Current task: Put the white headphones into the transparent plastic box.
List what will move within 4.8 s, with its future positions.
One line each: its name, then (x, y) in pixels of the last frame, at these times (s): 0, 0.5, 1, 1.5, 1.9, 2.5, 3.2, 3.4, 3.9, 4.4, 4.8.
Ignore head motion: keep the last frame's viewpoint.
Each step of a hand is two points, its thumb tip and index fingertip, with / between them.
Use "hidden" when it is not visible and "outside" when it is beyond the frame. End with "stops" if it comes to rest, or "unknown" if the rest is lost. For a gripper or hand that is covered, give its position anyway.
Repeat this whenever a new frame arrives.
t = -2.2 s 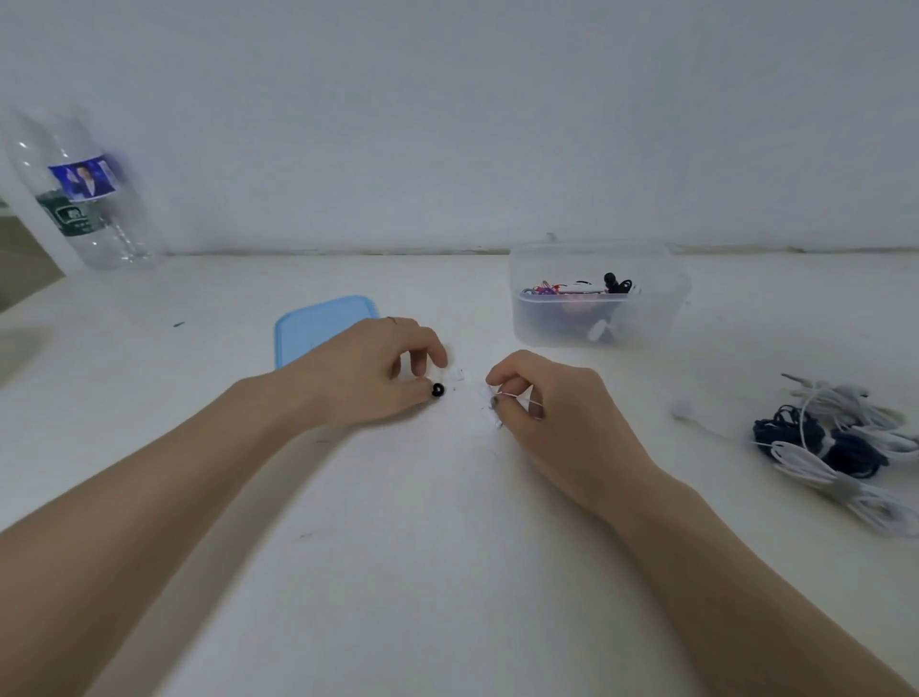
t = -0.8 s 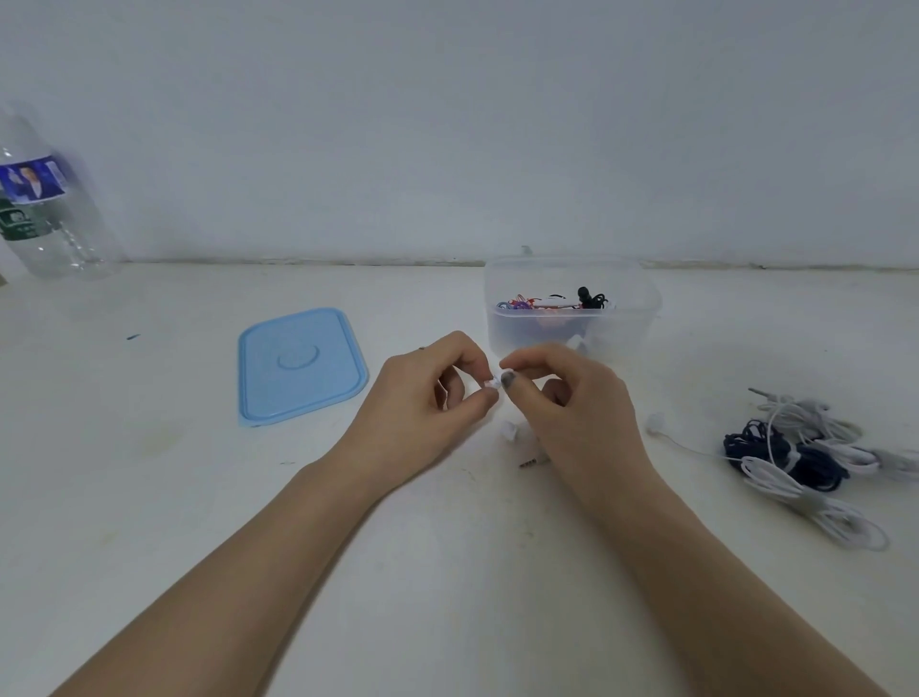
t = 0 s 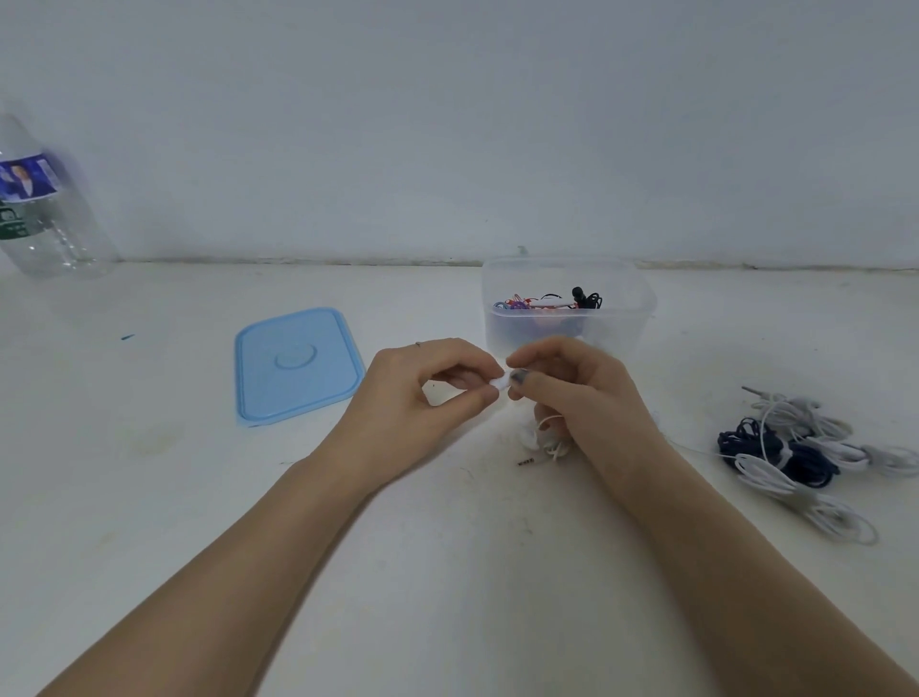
left hand: (491, 389)/(500, 381) (499, 388)/(500, 374) (499, 378)/(494, 367) (509, 408)/(515, 391) (494, 374)/(499, 378) (410, 364)/(433, 363) (469, 383)/(478, 379) (478, 390)/(480, 384) (488, 382)/(488, 377) (495, 386)/(501, 379) (498, 386)/(506, 378)
right hand: (519, 375)/(507, 369) (518, 378)/(508, 377) (518, 373)/(511, 371) (528, 364)/(522, 346) (509, 366)/(496, 359) (511, 375)/(500, 363) (516, 365)/(509, 365) (514, 364)/(509, 366) (515, 372)/(501, 372) (519, 375)/(512, 377) (518, 374)/(516, 373)

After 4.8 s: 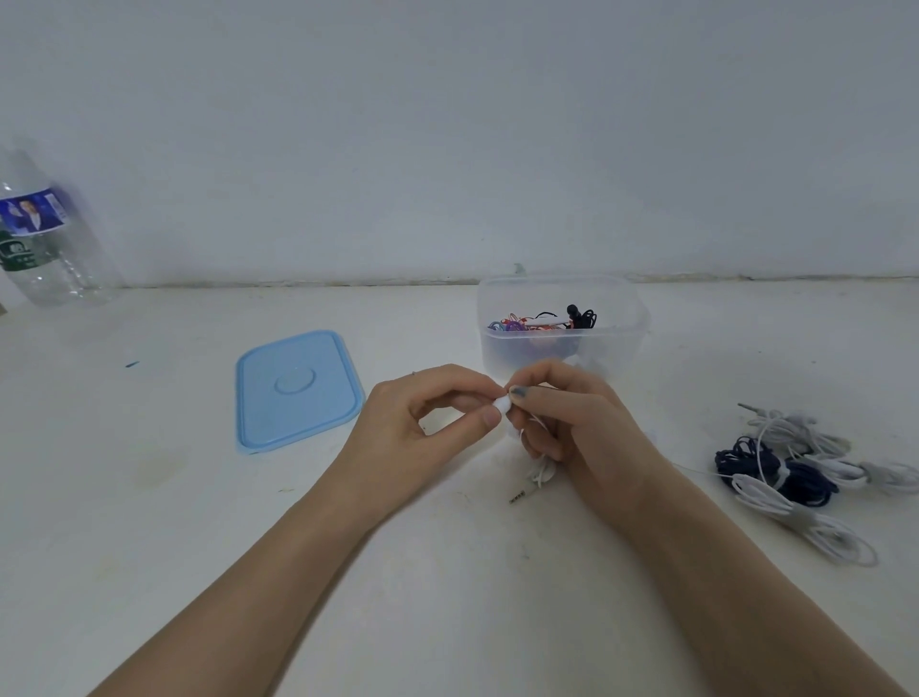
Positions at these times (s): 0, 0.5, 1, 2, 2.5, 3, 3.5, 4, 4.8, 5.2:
white wired earphones: (540, 463) (539, 462) (554, 349) (592, 321) stops
white wired earphones: (798, 435) (798, 435) (798, 435) (798, 435) (818, 432) (841, 429) (687, 380) (585, 427) (539, 402) (553, 399)
left hand: (492, 410)/(500, 401) (493, 408)/(496, 401) (525, 295)/(517, 291) (578, 301)/(580, 294) (683, 411)/(673, 393) (740, 438)/(717, 359) (641, 426)/(640, 394) (431, 375)/(465, 388) (406, 417)/(412, 402) (393, 399)/(400, 409)
right hand: (512, 397)/(509, 396) (512, 395)/(504, 396) (538, 283)/(529, 289) (718, 307)/(698, 318) (806, 437)/(754, 413) (865, 384)/(835, 384) (677, 373)/(645, 364) (517, 392)/(525, 378) (516, 425)/(519, 422) (531, 422)/(512, 421)

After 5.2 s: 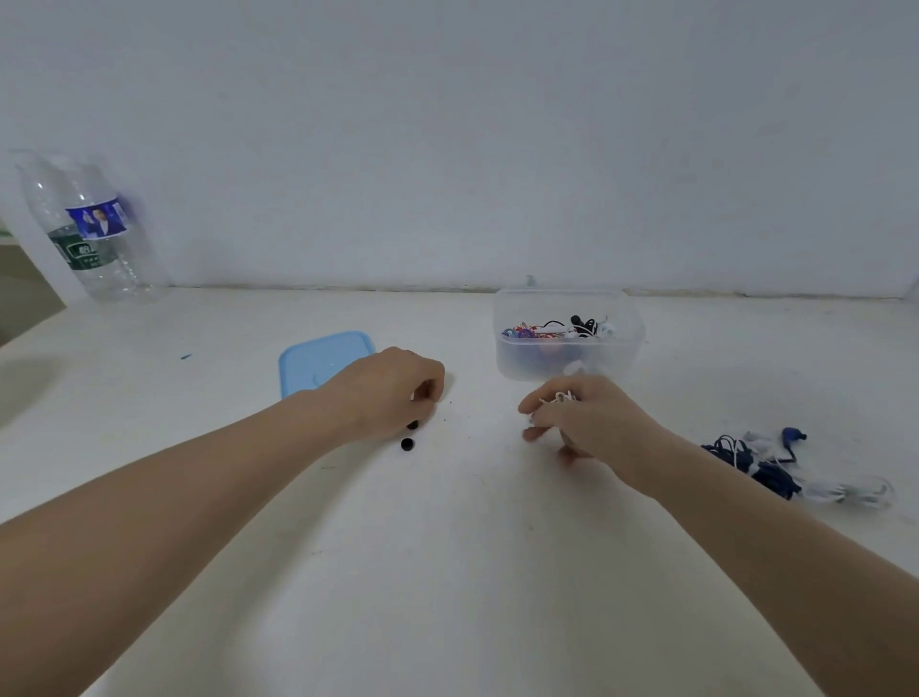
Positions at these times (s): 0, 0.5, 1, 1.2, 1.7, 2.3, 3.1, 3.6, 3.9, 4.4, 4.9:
white wired earphones: (560, 400) (573, 404) (588, 405) (587, 405) (587, 407) (590, 406) (600, 410) (597, 414) (595, 409) (583, 411) (591, 407)
left hand: (420, 395)/(426, 404) (505, 396)/(517, 405) (521, 411)/(532, 407) (526, 417)/(537, 406) (525, 410)/(530, 405) (520, 414)/(534, 403) (539, 411)/(546, 402) (542, 408)/(545, 393) (451, 378)/(460, 371) (505, 412)/(512, 404) (522, 411)/(529, 412)
right hand: (541, 419)/(524, 417) (541, 407)/(533, 406) (552, 404)/(551, 398) (550, 409)/(549, 403) (548, 409)/(547, 402) (550, 406)/(549, 400) (556, 407)/(562, 386) (557, 410)/(550, 390) (555, 399)/(560, 398) (557, 415)/(536, 384) (550, 396)/(543, 394)

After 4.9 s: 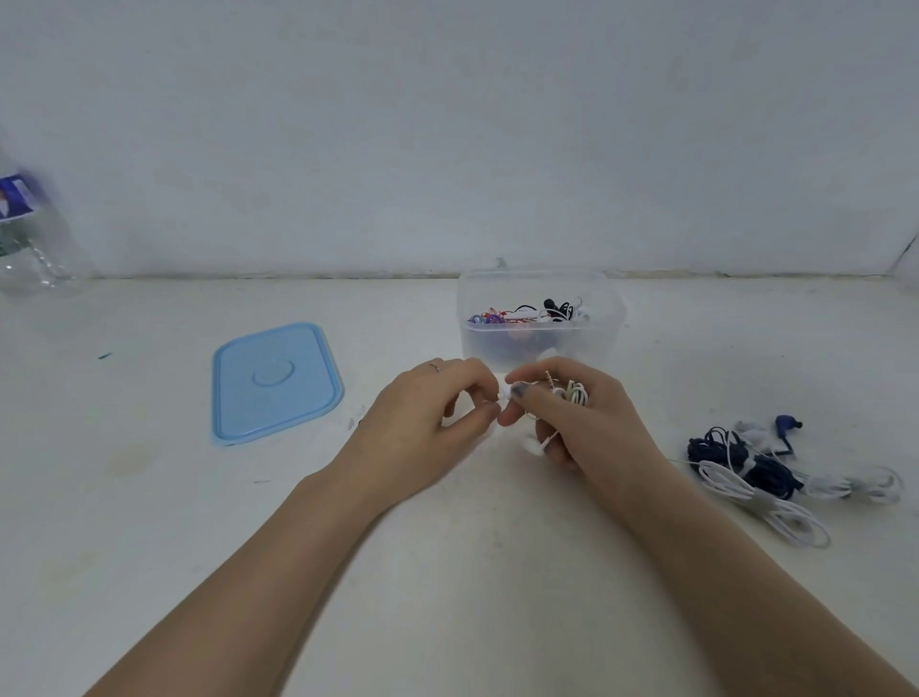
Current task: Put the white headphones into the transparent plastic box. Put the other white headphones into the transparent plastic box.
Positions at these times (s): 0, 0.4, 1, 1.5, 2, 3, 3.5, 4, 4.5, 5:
white wired earphones: (564, 398) (563, 400) (568, 398) (572, 406) (568, 330) (545, 320) (536, 316) stops
white earphones with gray strap: (762, 502) (762, 502) (762, 502) (762, 502) (762, 502) (762, 502) (741, 489) (720, 477) (699, 436) (573, 442)
left hand: (488, 405)/(494, 406) (489, 405)/(493, 401) (503, 409)/(506, 402) (503, 404)/(506, 397) (497, 317)/(505, 310) (601, 350)/(587, 353) (440, 405)/(446, 401) (405, 410)/(422, 419) (517, 439)/(545, 453) (539, 409)/(560, 422)
right hand: (518, 387)/(510, 385) (510, 390)/(507, 393) (526, 392)/(518, 395) (526, 390)/(519, 395) (530, 301)/(527, 312) (691, 404)/(695, 403) (716, 472)/(692, 483) (713, 390)/(679, 400) (604, 381)/(618, 361) (528, 404)/(536, 382)

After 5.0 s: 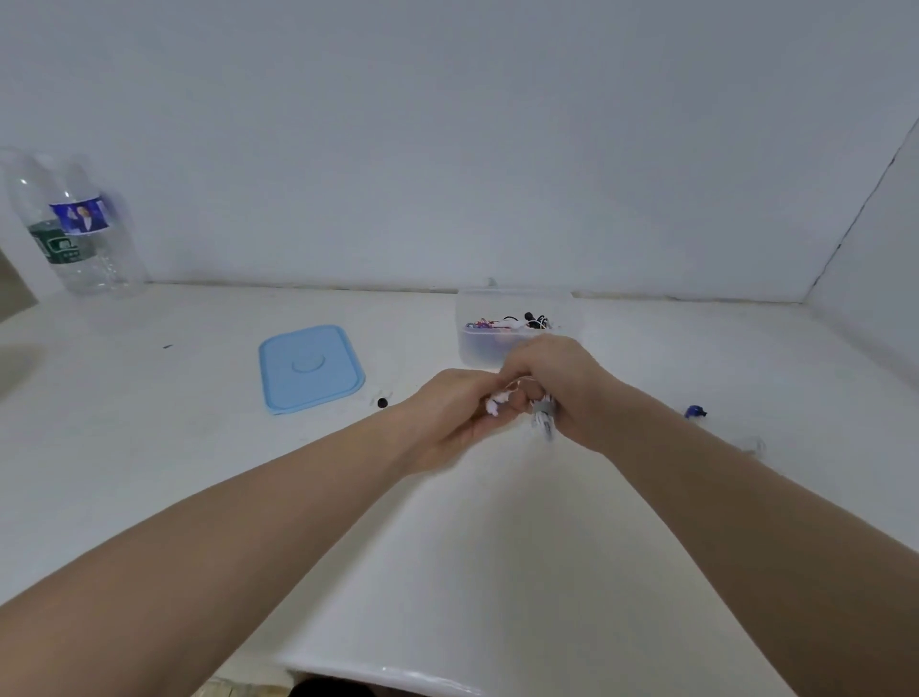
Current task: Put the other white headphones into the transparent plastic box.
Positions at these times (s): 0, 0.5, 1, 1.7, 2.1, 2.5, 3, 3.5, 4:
white earphones with gray strap: (537, 410) (522, 459) (520, 447) (522, 447) (551, 446) stops
left hand: (515, 389)/(530, 399) (409, 365)/(418, 376) (370, 365)/(363, 372) (387, 375)/(385, 385) (492, 406)/(497, 405) (491, 386)/(502, 382) (493, 392)/(490, 381) (490, 388)/(492, 376) (489, 385)/(499, 378)
right hand: (507, 384)/(513, 368) (463, 429)/(470, 422) (456, 427)/(449, 427) (470, 395)/(461, 394) (525, 376)/(524, 371) (524, 373)/(522, 370) (514, 373)/(514, 374) stops

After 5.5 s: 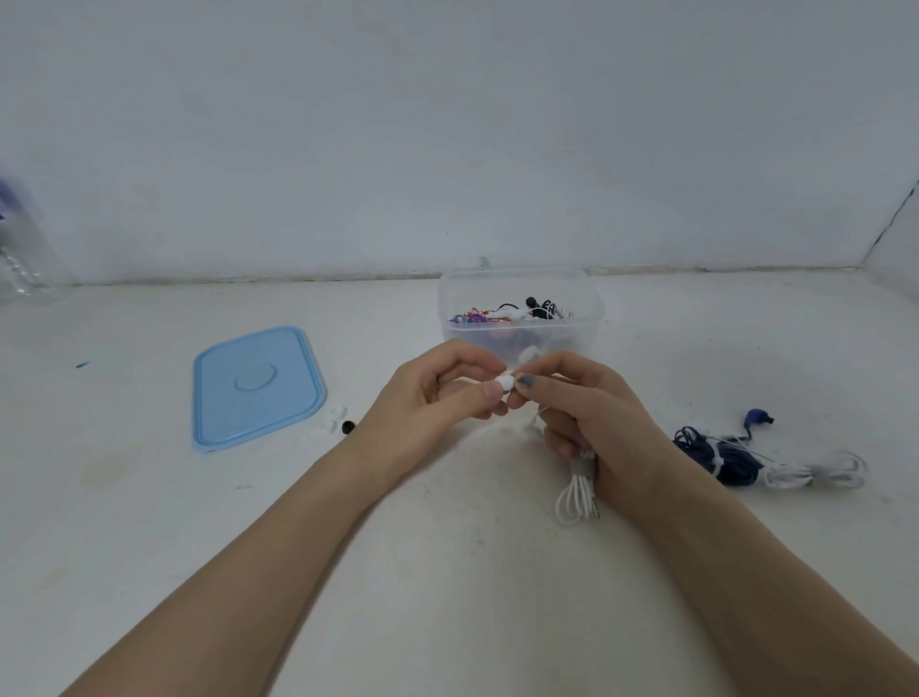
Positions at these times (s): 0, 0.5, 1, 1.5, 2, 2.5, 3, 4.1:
left hand: (499, 392)/(502, 378) (512, 423)/(519, 393) (515, 421)/(519, 385) (499, 390)/(487, 376) (496, 404)/(494, 381) (493, 393)/(495, 394) (495, 394)/(493, 387) (506, 398)/(513, 386)
right hand: (518, 383)/(519, 384) (521, 375)/(516, 369) (527, 376)/(516, 358) (520, 380)/(503, 384) (509, 378)/(510, 391) (517, 375)/(519, 386) (515, 375)/(514, 389) (522, 378)/(523, 391)

